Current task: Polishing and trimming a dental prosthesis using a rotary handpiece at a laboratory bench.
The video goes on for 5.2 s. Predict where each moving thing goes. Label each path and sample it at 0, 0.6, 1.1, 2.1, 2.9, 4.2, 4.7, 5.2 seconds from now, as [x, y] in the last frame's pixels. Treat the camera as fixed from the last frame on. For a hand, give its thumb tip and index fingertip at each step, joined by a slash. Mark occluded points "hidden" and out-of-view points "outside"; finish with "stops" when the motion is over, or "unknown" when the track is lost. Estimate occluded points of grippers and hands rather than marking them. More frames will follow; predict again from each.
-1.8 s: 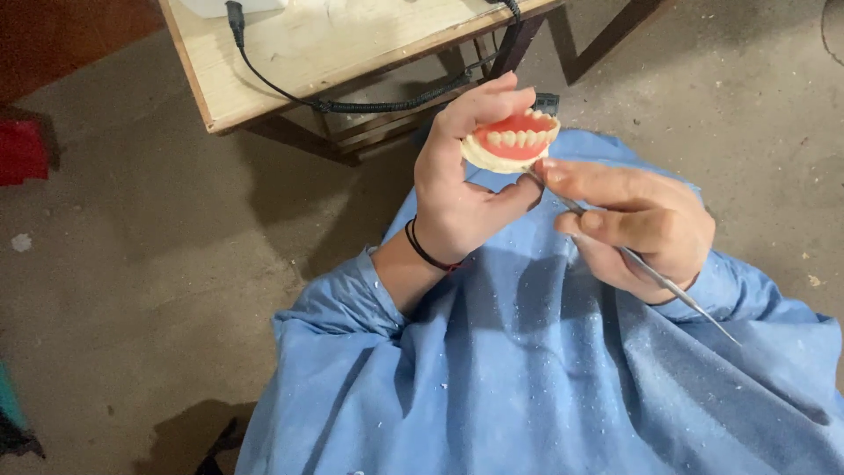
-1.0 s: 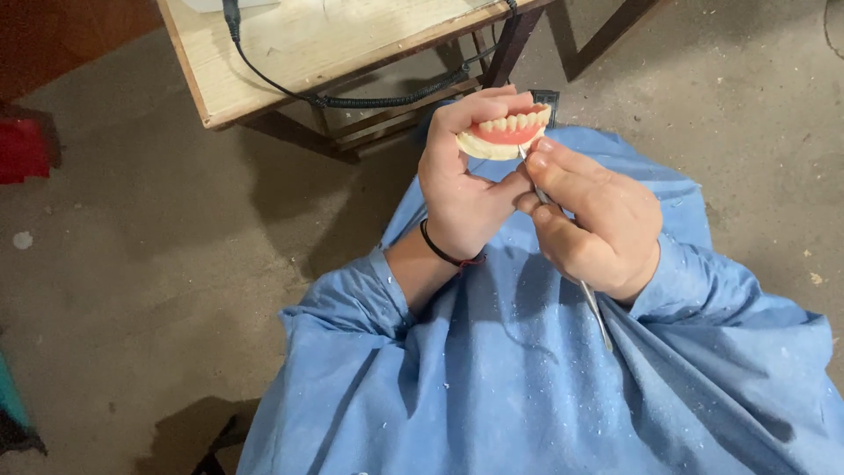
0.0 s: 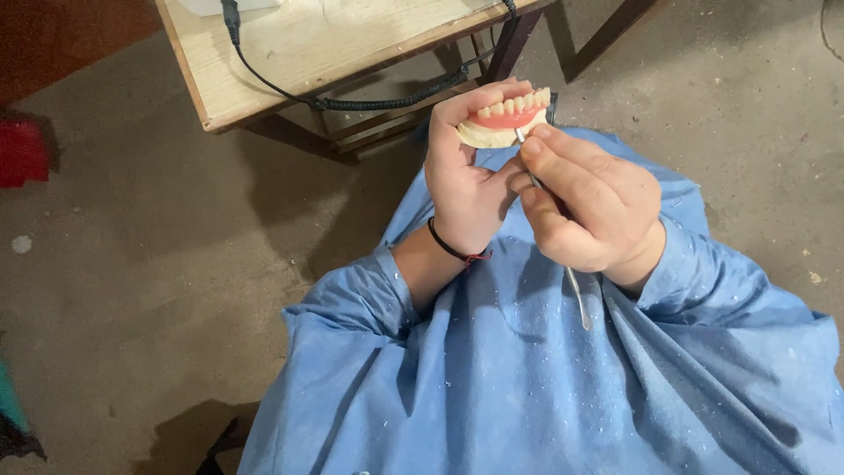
pink denture with white teeth: [509, 111] [514, 115] [543, 72] [497, 42] [509, 84] [344, 65] [330, 62] [320, 34]
cream plaster dental cast: [494, 135] [503, 135] [448, 97] outside stops
slim metal dental spatula: [557, 228] [632, 121] [655, 89] [615, 56] [608, 62] outside outside outside
dark rotary handpiece with coiled cord: hidden outside outside outside outside outside outside [556, 52]
left hand: [540, 142]/[493, 104] [525, 155]/[498, 95] [469, 106]/[452, 65] [521, 107]/outside [537, 130]/[496, 40] [368, 94]/[325, 40] [361, 95]/[311, 44] [343, 56]/outside
right hand: [544, 178]/[539, 165] [602, 108]/[584, 106] [571, 69]/[603, 70] [537, 31]/[551, 52] [547, 44]/[563, 63] outside outside [505, 46]/[503, 20]

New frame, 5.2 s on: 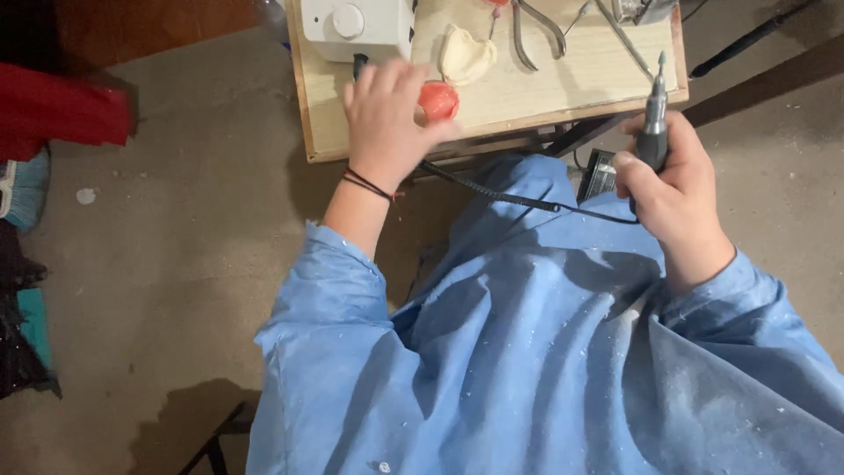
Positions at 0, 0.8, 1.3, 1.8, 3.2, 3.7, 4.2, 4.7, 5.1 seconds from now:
pink denture with white teeth: [438, 100] [442, 98] [427, 106] [605, 260] [649, 272] [650, 286] [659, 286] [669, 289] [661, 277]
dark rotary handpiece with coiled cord: [651, 142] [684, 193] [660, 208] [719, 259] [748, 286] [736, 303] [737, 300] [742, 300] [759, 297]
left hand: [454, 123]/[425, 68] [453, 81]/[432, 57] [424, 123]/[432, 100] [599, 241]/[602, 242] [652, 270]/[654, 252] [660, 274]/[660, 271] [673, 279]/[666, 279] [675, 288]/[666, 294] [663, 270]/[665, 268]
right hand: [623, 157]/[627, 133] [653, 183]/[653, 197] [628, 197]/[633, 190] [662, 256]/[658, 221] [657, 291]/[754, 277] [648, 309]/[731, 289] [652, 312]/[717, 287] [659, 316]/[728, 291] [661, 302]/[748, 288]

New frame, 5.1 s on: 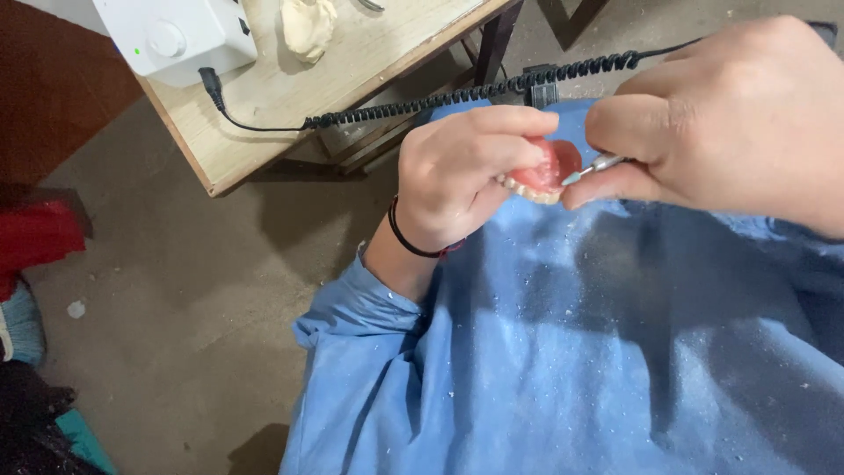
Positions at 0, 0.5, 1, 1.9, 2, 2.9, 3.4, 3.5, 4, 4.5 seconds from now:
pink denture with white teeth: [542, 172] [496, 155] [489, 160] [485, 160] [485, 160] [484, 155] [483, 162] stops
dark rotary handpiece with coiled cord: [634, 152] [612, 174] [602, 168] [599, 167] [599, 168] [598, 173] stops
left hand: [545, 163]/[538, 160] [513, 160]/[512, 183] [515, 164]/[515, 186] [518, 159]/[508, 191] [517, 159]/[507, 191] [512, 145]/[510, 182] [503, 155]/[505, 191] [500, 145]/[503, 189] [495, 149]/[504, 187] [498, 141]/[505, 184]
right hand: [566, 196]/[649, 146] [546, 203]/[604, 173] [528, 192]/[609, 178] [524, 191]/[612, 177] [523, 192]/[609, 178] [521, 189]/[616, 183] [523, 189]/[611, 186] [522, 188]/[609, 186] stops

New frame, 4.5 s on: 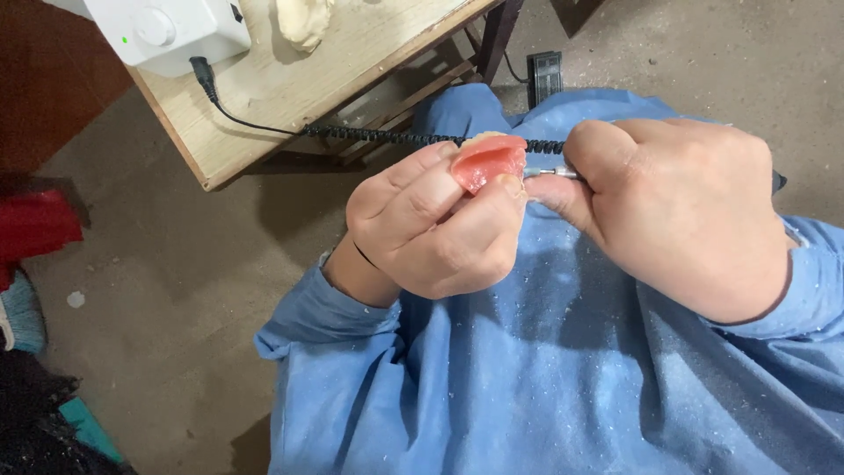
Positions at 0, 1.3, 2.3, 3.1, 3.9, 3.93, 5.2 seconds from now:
pink denture with white teeth: [489, 162] [498, 157] [512, 161] [517, 165] [519, 184] [519, 185] [523, 197]
dark rotary handpiece with coiled cord: [607, 173] [616, 152] [605, 160] [608, 164] [616, 168] [616, 169] [618, 181]
left hand: [511, 142]/[517, 188] [513, 170]/[483, 172] [527, 175]/[503, 170] [531, 178]/[510, 177] [530, 181]/[511, 189] [536, 186]/[512, 190] [544, 213]/[532, 200]
right hand: [527, 185]/[621, 189] [535, 179]/[636, 160] [541, 183]/[644, 162] [539, 185]/[644, 159] [550, 199]/[650, 166] [550, 202]/[648, 165] [566, 222]/[619, 177]

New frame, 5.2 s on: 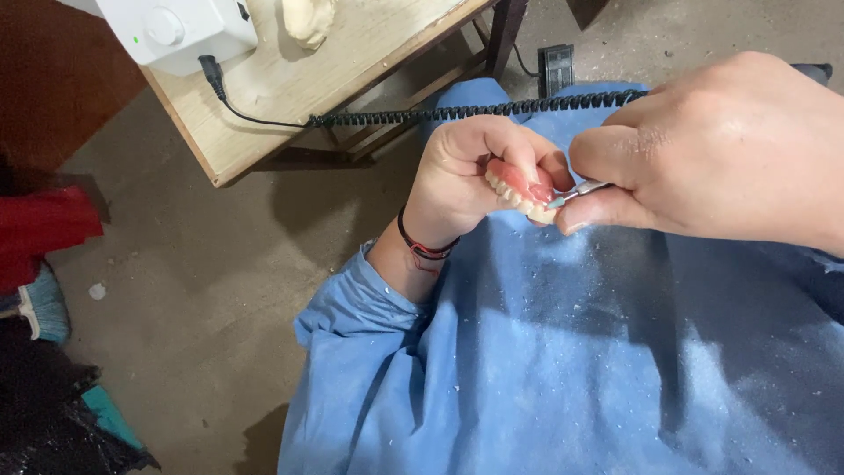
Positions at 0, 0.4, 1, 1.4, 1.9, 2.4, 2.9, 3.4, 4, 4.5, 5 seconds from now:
pink denture with white teeth: [522, 189] [527, 189] [510, 147] [506, 172] [512, 177] [520, 184] [530, 188] [529, 187] [527, 193] [531, 189] [532, 174]
dark rotary handpiece with coiled cord: [622, 173] [627, 170] [641, 157] [627, 181] [626, 182] [630, 185] [633, 184] [631, 185] [632, 183] [633, 183] [642, 169]
left hand: [542, 205]/[532, 192] [545, 206]/[535, 197] [488, 182]/[495, 173] [516, 191]/[522, 210] [534, 175]/[533, 206] [550, 173]/[546, 211] [543, 166]/[550, 217] [555, 177]/[552, 218] [555, 199]/[549, 224] [551, 210]/[549, 230] [536, 206]/[529, 213]
right hand: [568, 215]/[624, 169] [570, 212]/[639, 168] [566, 199]/[645, 157] [538, 209]/[631, 188] [546, 215]/[628, 189] [554, 212]/[640, 189] [549, 214]/[651, 189] [554, 215]/[643, 189] [554, 226]/[644, 185] [553, 229]/[640, 184] [561, 221]/[638, 167]

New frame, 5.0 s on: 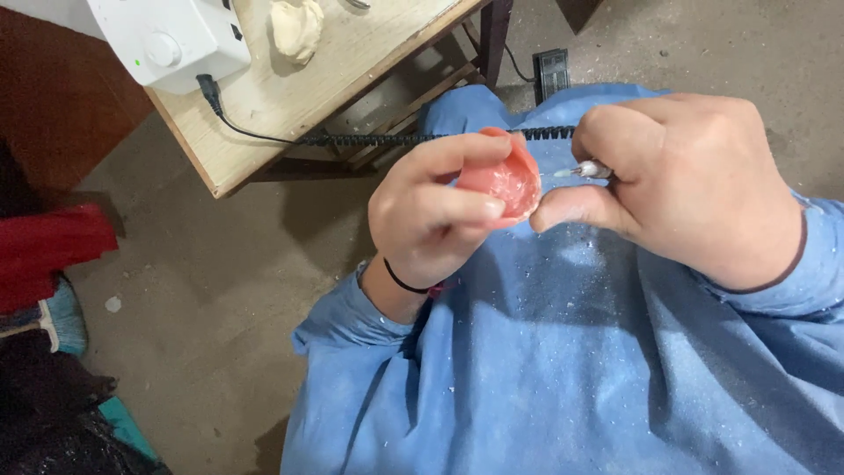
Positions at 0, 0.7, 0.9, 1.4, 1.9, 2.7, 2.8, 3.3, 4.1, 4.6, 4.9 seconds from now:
pink denture with white teeth: [501, 178] [488, 163] [476, 164] [473, 180] [478, 179] [484, 176] [484, 175] [484, 170] [487, 166] [489, 162] [492, 161]
dark rotary handpiece with coiled cord: [616, 169] [603, 181] [596, 187] [593, 188] [598, 186] [601, 188] [601, 188] [602, 187] [604, 179] stops
left hand: [507, 209]/[500, 215] [506, 201]/[493, 186] [496, 201]/[481, 180] [503, 189]/[503, 200] [507, 186]/[510, 194] [504, 171]/[516, 190] [503, 165]/[514, 187] [501, 161]/[517, 185] [499, 159]/[522, 183] [510, 164]/[526, 185] [508, 156]/[528, 182]
right hand: [539, 223]/[614, 167] [531, 202]/[616, 185] [526, 212]/[606, 193] [530, 215]/[603, 194] [532, 213]/[620, 196] [527, 211]/[620, 196] [528, 210]/[620, 197] [532, 200]/[625, 199] [522, 193]/[630, 193] stops

